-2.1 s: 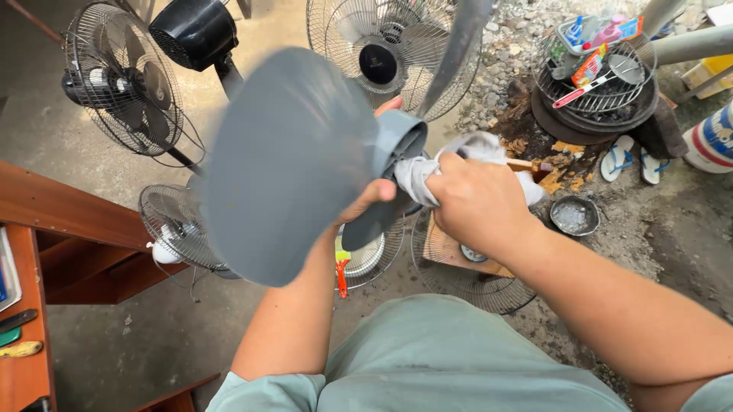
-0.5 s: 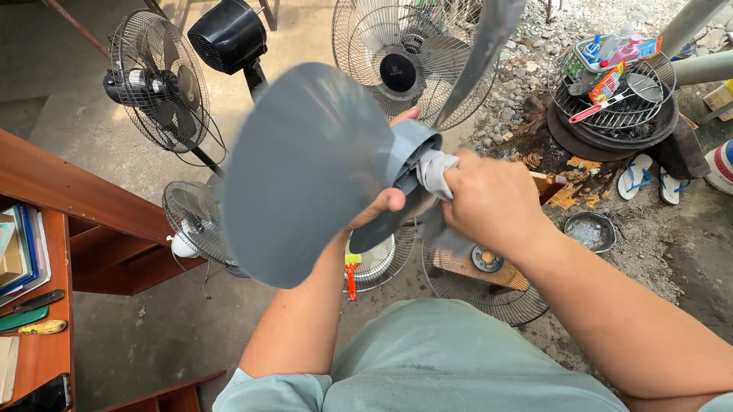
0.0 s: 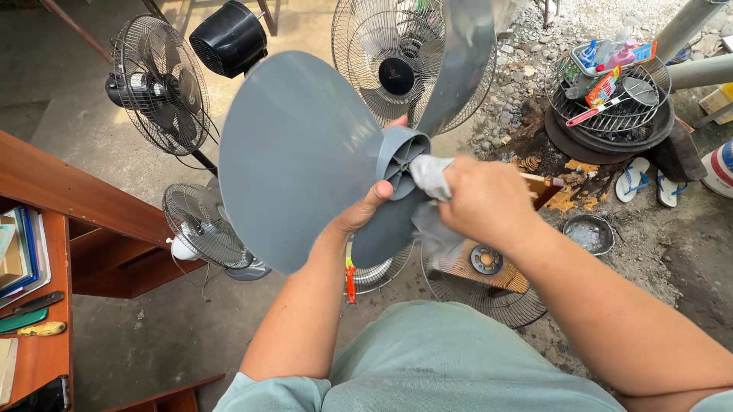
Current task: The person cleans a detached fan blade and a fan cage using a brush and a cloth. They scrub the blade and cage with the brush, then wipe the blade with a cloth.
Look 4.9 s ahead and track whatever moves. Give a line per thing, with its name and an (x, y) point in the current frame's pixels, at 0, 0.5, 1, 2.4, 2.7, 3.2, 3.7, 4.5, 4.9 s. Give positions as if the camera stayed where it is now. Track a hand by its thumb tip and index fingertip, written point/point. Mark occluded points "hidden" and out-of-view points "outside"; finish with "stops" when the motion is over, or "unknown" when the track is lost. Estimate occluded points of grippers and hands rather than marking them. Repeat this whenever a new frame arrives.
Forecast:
gray three-bladed fan propeller: (396, 162) (397, 163) (396, 159) (375, 161) (396, 163) (395, 153) (420, 153) (427, 168) (437, 215)
light gray cloth: (433, 200) (442, 207) (509, 150) (431, 220) (406, 203) (421, 203) (417, 256) (476, 167) (525, 182)
left hand: (381, 190)/(397, 121) (414, 189)/(400, 114) (404, 172)/(402, 136) (348, 196)/(379, 123) (378, 195)/(370, 115) (397, 191)/(389, 108) (422, 194)/(398, 107) (420, 191)/(432, 143) (432, 219)/(451, 194)
right hand: (442, 195)/(440, 175) (429, 193)/(427, 183) (444, 183)/(442, 170) (429, 217)/(404, 190) (400, 229)/(388, 216) (417, 228)/(412, 204) (425, 228)/(428, 213) (461, 189)/(482, 156) (577, 111)/(557, 104)

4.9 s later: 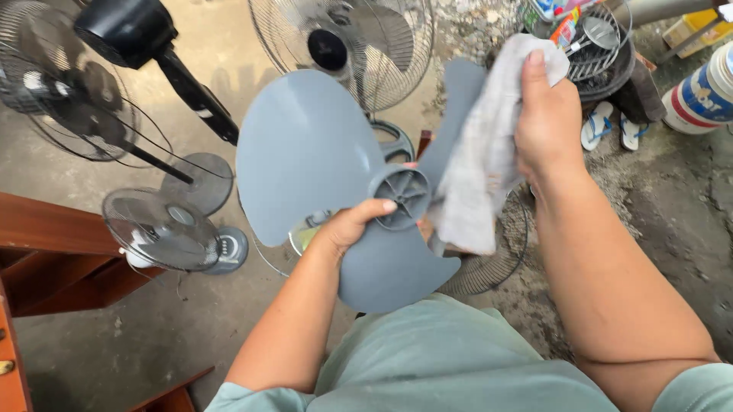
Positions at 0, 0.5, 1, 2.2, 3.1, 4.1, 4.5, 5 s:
gray three-bladed fan propeller: (397, 196) (429, 217) (438, 221) (413, 217) (395, 239) (355, 261) (311, 273) (301, 311)
light gray cloth: (487, 149) (491, 151) (503, 166) (463, 205) (430, 220) (338, 249) (307, 277) (238, 316)
left hand: (391, 203)/(411, 169) (424, 235)/(437, 216) (436, 238)/(445, 214) (409, 235)/(424, 222) (420, 253)/(425, 251) (378, 271)/(383, 258) (356, 286)/(364, 271) (308, 295)/(316, 278)
right hand: (536, 62)/(516, 54) (503, 102)/(499, 98) (512, 98)/(516, 107) (463, 198)/(463, 188) (436, 232)/(430, 223) (358, 262)/(349, 249) (252, 237)/(253, 227) (235, 331)/(224, 318)

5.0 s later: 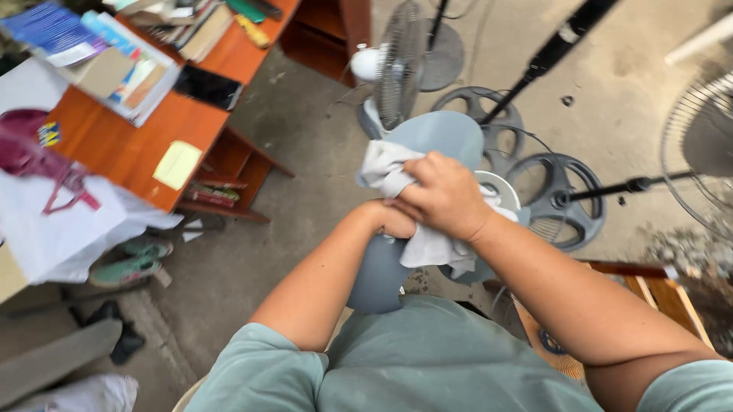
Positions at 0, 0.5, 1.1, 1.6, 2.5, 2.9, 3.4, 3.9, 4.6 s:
gray three-bladed fan propeller: (401, 235) (432, 240) (454, 239) (455, 245) (449, 236) (452, 241) (443, 265) (445, 248) (453, 242)
light gray cloth: (412, 200) (456, 205) (417, 172) (415, 191) (430, 168) (421, 180) (383, 246) (382, 192) (403, 177)
left hand: (421, 234)/(436, 231) (434, 241)/(430, 230) (458, 235)/(452, 223) (458, 239)/(454, 227) (448, 237)/(434, 232) (454, 240)/(440, 225) (445, 246)/(438, 234) (447, 247)/(437, 231) (451, 242)/(439, 238)
right hand: (397, 205)/(407, 190) (405, 172)/(424, 161) (413, 188)/(428, 177) (411, 200)/(425, 188) (408, 168)/(415, 157) (395, 176)/(409, 164) (409, 253)/(409, 231) (388, 210)/(392, 197) (394, 174)/(401, 164)

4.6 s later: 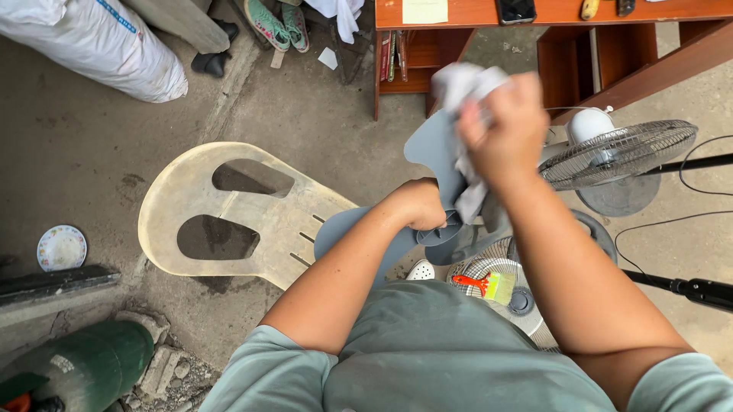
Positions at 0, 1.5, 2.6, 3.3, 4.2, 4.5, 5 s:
gray three-bladed fan propeller: (440, 227) (448, 222) (517, 169) (533, 256) outside outside (716, 406)
light gray cloth: (467, 120) (462, 128) (665, 208) outside outside outside outside
left hand: (438, 224)/(433, 213) (455, 217)/(468, 194) (524, 173)/(554, 159) (536, 256)/(563, 254) outside outside outside
right hand: (464, 110)/(478, 106) (465, 143)/(477, 129) outside outside outside outside outside

